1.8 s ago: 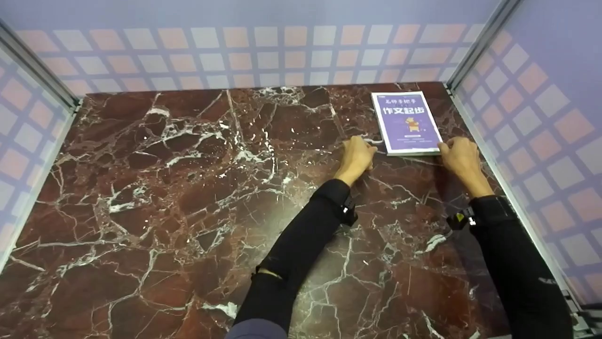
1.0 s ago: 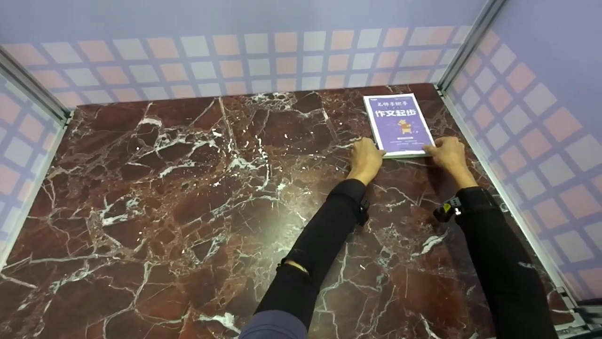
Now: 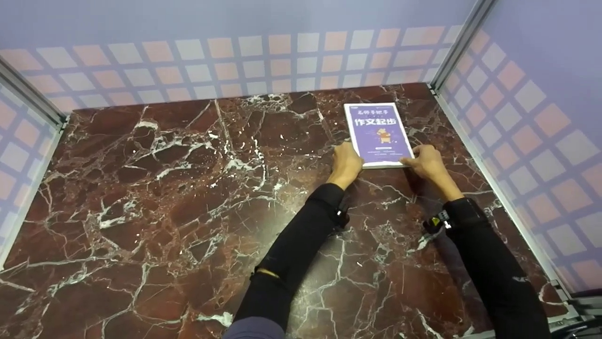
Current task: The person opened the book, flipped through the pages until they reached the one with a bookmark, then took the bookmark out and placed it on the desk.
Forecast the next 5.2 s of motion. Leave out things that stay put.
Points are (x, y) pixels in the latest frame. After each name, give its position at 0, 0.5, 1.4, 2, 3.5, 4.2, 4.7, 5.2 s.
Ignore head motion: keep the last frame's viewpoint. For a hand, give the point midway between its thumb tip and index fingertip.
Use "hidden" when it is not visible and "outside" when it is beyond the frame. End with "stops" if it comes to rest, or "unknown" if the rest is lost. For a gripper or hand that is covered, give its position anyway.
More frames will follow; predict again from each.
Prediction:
purple paperback book: (378, 134) (367, 142) (348, 155) (330, 166) (302, 190) (297, 197) stops
left hand: (354, 154) (339, 161) (317, 175) (304, 190) (272, 217) (265, 226) stops
right hand: (403, 157) (391, 163) (369, 178) (353, 188) (328, 212) (322, 219) (319, 218) (320, 209)

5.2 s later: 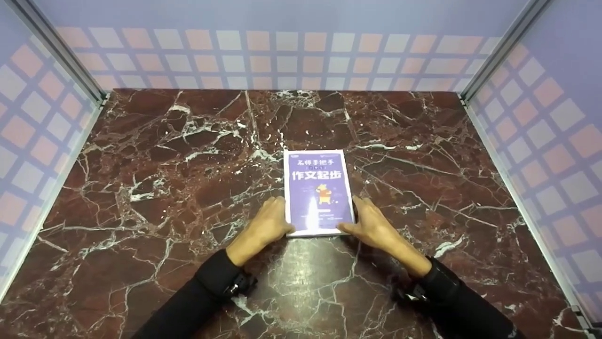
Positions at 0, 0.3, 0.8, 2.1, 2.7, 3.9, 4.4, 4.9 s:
left hand: (287, 219) (285, 219) (286, 216) (297, 189) (310, 177) (305, 167) (290, 169) (267, 165)
right hand: (339, 206) (337, 206) (338, 204) (337, 190) (326, 187) (303, 188) (299, 195) (307, 195)

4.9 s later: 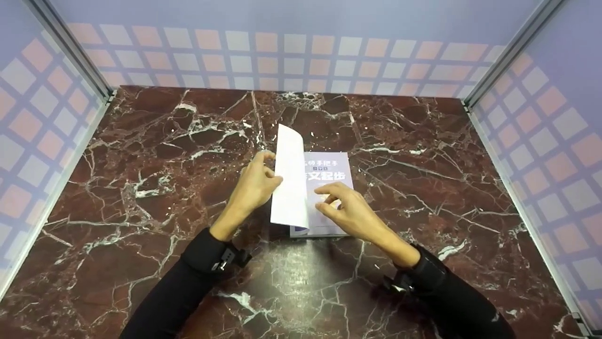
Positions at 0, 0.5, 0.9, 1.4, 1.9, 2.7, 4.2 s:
purple paperback book: (313, 191) (309, 190) (307, 191) (301, 192) stops
left hand: (274, 165) (272, 174) (268, 176) (261, 190) (258, 200) (254, 203) (254, 205)
right hand: (313, 195) (323, 193) (324, 194) (315, 200) (326, 212) (347, 225) (349, 234)

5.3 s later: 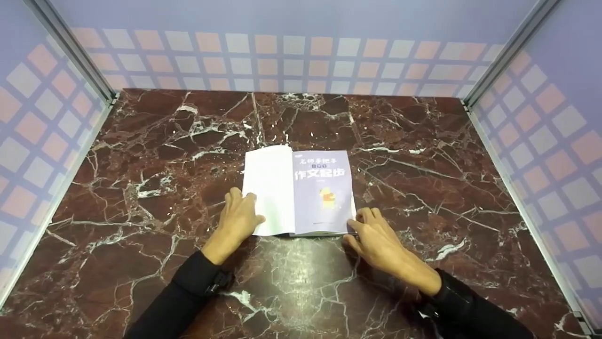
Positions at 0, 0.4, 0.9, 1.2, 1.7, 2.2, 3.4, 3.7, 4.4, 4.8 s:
right hand: (345, 229) (338, 227) (330, 222) (325, 215) (339, 190) (339, 188) (312, 177) (306, 177) (290, 181) (286, 190)

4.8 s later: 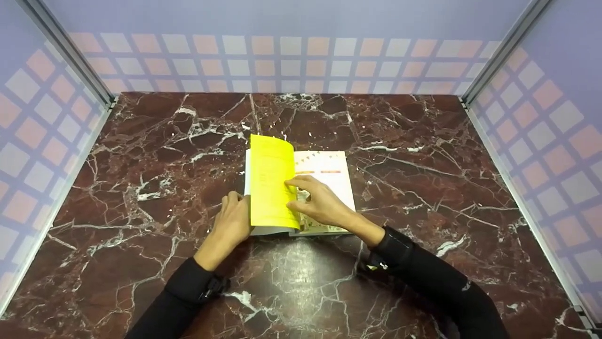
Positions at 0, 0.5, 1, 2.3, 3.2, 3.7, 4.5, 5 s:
left hand: (250, 206) (251, 207) (246, 205) (265, 201) (271, 214) stops
right hand: (285, 190) (279, 197) (275, 198) (271, 203) (271, 203) (274, 203) (296, 201) (329, 208)

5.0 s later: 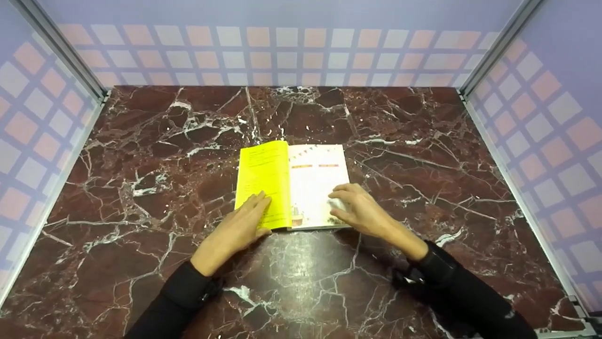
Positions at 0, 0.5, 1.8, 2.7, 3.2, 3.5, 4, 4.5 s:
right hand: (327, 202) (339, 212) (349, 220) (345, 215) (345, 216) (343, 215) (343, 210) (346, 209)

